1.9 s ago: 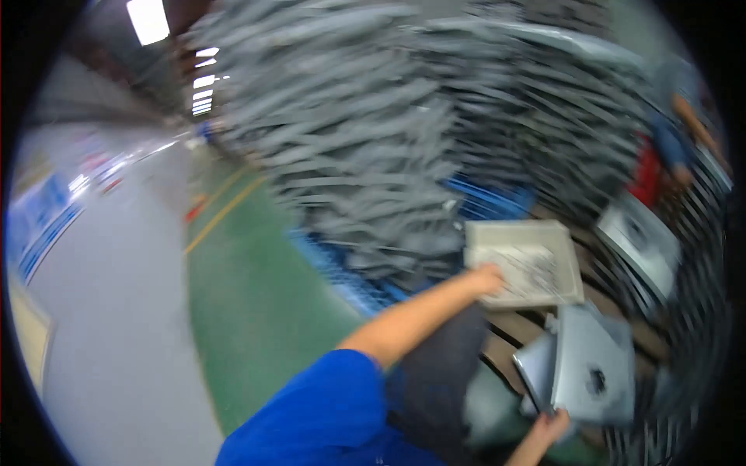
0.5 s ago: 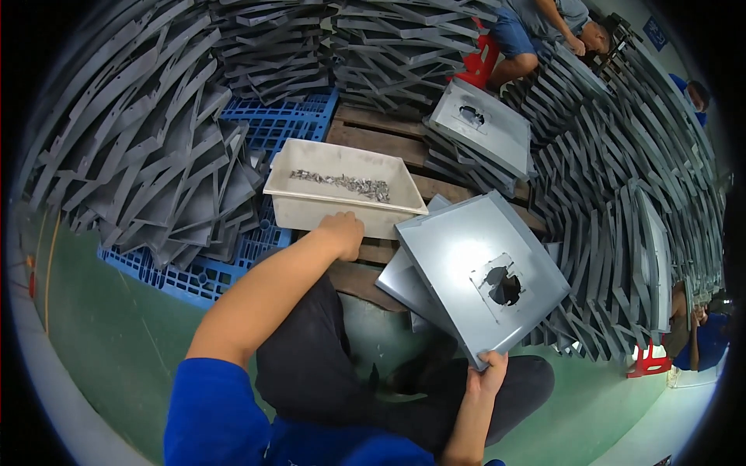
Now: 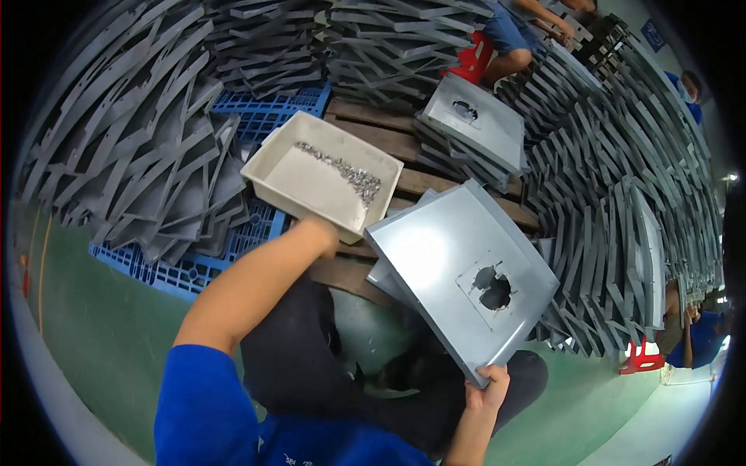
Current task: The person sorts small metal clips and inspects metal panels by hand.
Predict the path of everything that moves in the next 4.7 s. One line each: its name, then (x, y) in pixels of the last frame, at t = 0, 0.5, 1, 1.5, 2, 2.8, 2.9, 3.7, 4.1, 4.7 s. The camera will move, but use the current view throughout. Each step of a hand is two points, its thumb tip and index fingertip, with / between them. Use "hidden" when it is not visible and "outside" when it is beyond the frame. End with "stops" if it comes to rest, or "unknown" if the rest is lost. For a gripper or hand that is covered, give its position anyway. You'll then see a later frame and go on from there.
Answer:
gray metal panel with jagged hole: (469, 275) (497, 155) (488, 120) (482, 126) stops
left hand: (319, 254)/(317, 247) (387, 294)/(389, 278) (391, 298)/(394, 290) (417, 302)/(419, 296) (401, 297)/(403, 290) (348, 193)/(348, 185) (353, 194)/(354, 184) (330, 181)/(331, 180) (349, 188)/(350, 183) (347, 198)/(339, 198)
right hand: (483, 372)/(492, 339) (533, 229)/(534, 219) (523, 174)/(522, 166) (545, 169)/(546, 169) (479, 254)/(478, 236) (431, 329)/(423, 307) (432, 328)/(424, 305) (439, 320)/(433, 298) (437, 321)/(429, 298) (443, 321)/(433, 297)

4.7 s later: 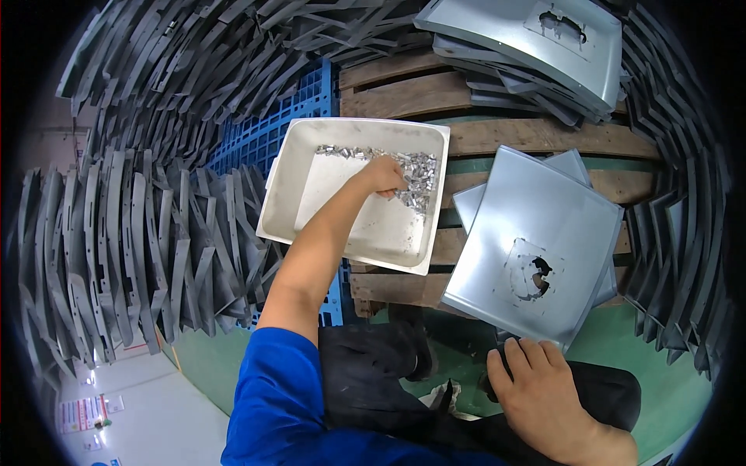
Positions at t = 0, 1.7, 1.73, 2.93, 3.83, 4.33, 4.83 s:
handful of small metal clips: hidden hidden hidden hidden hidden (422, 168) (368, 157)
left hand: (406, 183)/(397, 184) (422, 192)/(430, 170) (421, 197)/(432, 173) (396, 150)/(400, 150) (429, 191)/(428, 160) (427, 179)/(429, 176) (373, 136)/(379, 146)
right hand: (512, 389)/(501, 356) (511, 389)/(502, 355) (511, 389)/(502, 354) (513, 382)/(507, 350) (513, 389)/(502, 353) (513, 381)/(507, 350) (519, 354)/(516, 343)

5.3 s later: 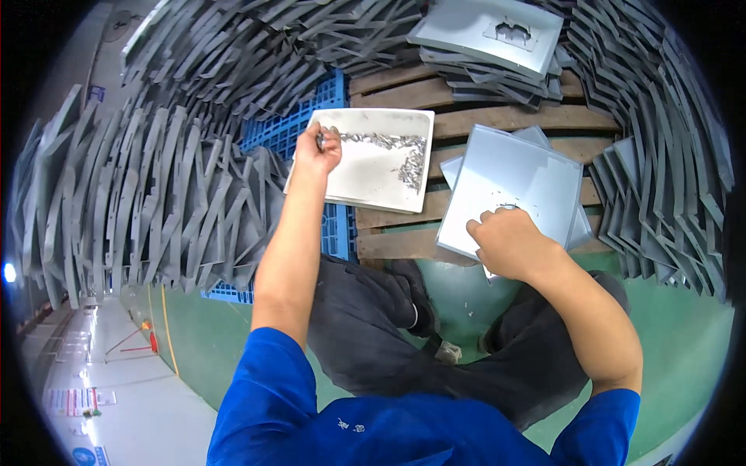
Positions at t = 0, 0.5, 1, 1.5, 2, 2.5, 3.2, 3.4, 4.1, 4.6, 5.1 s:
handful of small metal clips: (322, 140) (331, 149) (413, 182) (453, 208) (460, 218) (461, 218) (463, 228) (465, 223) (461, 220) (467, 229) (449, 218)
left hand: (317, 122)/(323, 125) (312, 138)/(323, 132) (394, 163)/(418, 155) (432, 181)/(466, 180) (450, 187)/(482, 188) (446, 188)/(479, 189) (449, 186)/(487, 193) (448, 184)/(488, 190) (442, 183)/(482, 189) (456, 187)/(490, 198) (446, 174)/(448, 203)
right hand: (488, 249)/(484, 235) (502, 250)/(501, 234) (483, 211)/(482, 196) (472, 201)/(467, 189) (475, 214)/(478, 205) (482, 215)/(479, 205) (473, 224)/(470, 214) (477, 216)/(478, 211) (476, 214)/(474, 207) (472, 223)/(472, 217) (499, 182)/(496, 189)

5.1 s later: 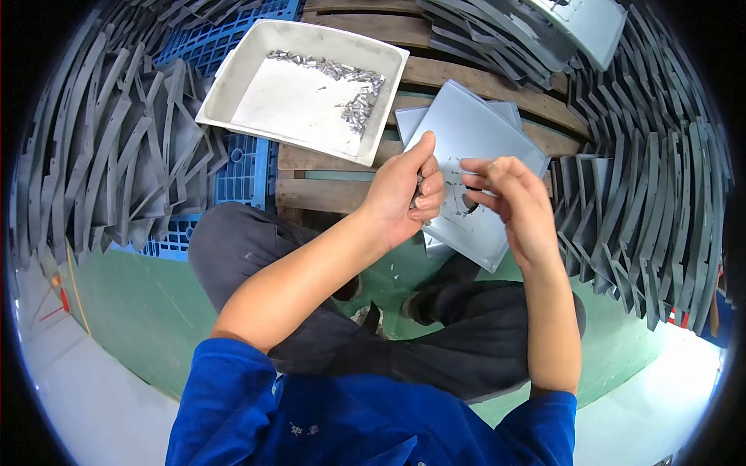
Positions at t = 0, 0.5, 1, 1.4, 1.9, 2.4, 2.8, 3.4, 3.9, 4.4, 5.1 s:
handful of small metal clips: (418, 190) (427, 200) (430, 195) (443, 205) (441, 204) (439, 202) (439, 200) (331, 96) (354, 117) (370, 119) (371, 120)
small metal clip: hidden (475, 172) (486, 165) (471, 180) (474, 177) (474, 177) (475, 181) (479, 192) (460, 201) (461, 204) (452, 201)
left hand: (426, 135)/(422, 171) (447, 159)/(464, 168) (444, 168)/(463, 165) (461, 167)/(468, 188) (472, 183)/(466, 205) (464, 172)/(465, 192) (460, 167)/(463, 188) (320, 65)/(332, 60) (347, 86)/(360, 93) (363, 91)/(382, 94) (369, 91)/(383, 92)
right hand: (494, 167)/(487, 174) (479, 176)/(472, 180) (491, 169)/(481, 172) (479, 180)/(472, 183) (480, 179)/(475, 184) (484, 179)/(477, 171) (484, 183)/(476, 181) (482, 173)/(479, 177) (461, 201)/(462, 201) (462, 204)/(463, 202) (457, 201)/(457, 198)

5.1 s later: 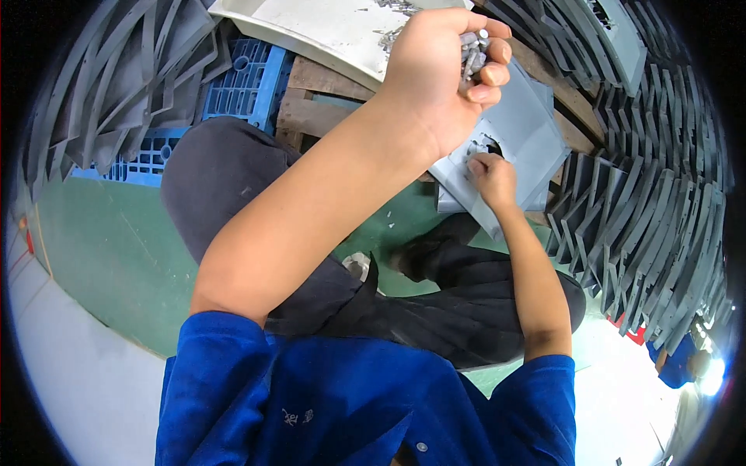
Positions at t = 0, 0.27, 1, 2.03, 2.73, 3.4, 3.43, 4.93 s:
handful of small metal clips: (472, 55) (473, 53) (474, 62) (486, 66) (487, 66) (479, 109) (476, 116) (511, 174)
small metal clip: (470, 161) (488, 148) (485, 143) (487, 144) (483, 145) (538, 121) (545, 123) hidden
left hand: (483, 25)/(498, 34) (480, 17)/(501, 30) (481, 35)/(498, 42) (495, 37)/(509, 49) (496, 40)/(511, 49) (487, 77)/(509, 91) (481, 82)/(507, 98) (507, 116)/(552, 161)
right hand: (475, 162)/(474, 159) (493, 152)/(492, 149) (487, 152)/(487, 148) (490, 150)/(490, 147) (487, 151)/(485, 147) (544, 126)/(540, 120) (550, 133)/(547, 124) (539, 175)/(539, 158)

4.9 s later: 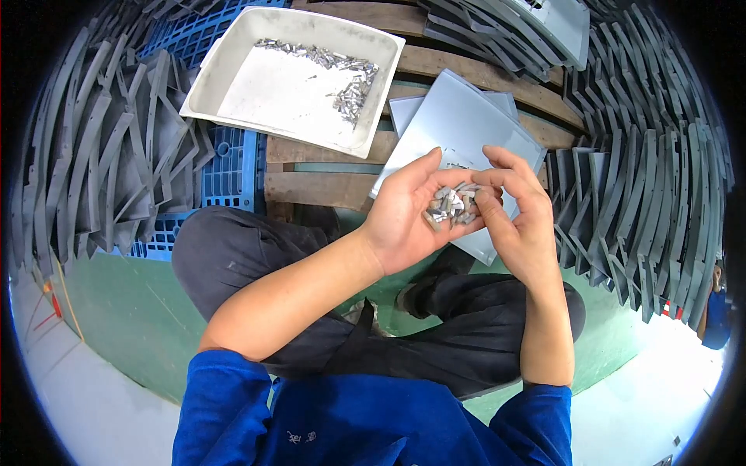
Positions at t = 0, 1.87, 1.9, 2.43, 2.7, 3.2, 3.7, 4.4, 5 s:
handful of small metal clips: (453, 204) hidden hidden (427, 171) (420, 174) (425, 172) (426, 173) (430, 175) (447, 190)
small metal clip: hidden (472, 180) (472, 181) (472, 215) (464, 210) (467, 212) (466, 211) hidden hidden
left hand: (435, 150)/(495, 177) (465, 176)/(465, 198) (464, 176)/(465, 199) (438, 138)/(449, 153) (433, 140)/(445, 154) (435, 140)/(448, 153) (438, 140)/(452, 155) (407, 119)/(461, 144) (411, 124)/(482, 156)
right hand: (486, 195)/(482, 178) (478, 193)/(474, 186) (478, 194)/(475, 187) (477, 218)/(480, 219) (469, 213)/(469, 211) (471, 212)/(472, 212) (470, 212)/(471, 212) (478, 183)/(483, 171) (477, 211)/(475, 196)

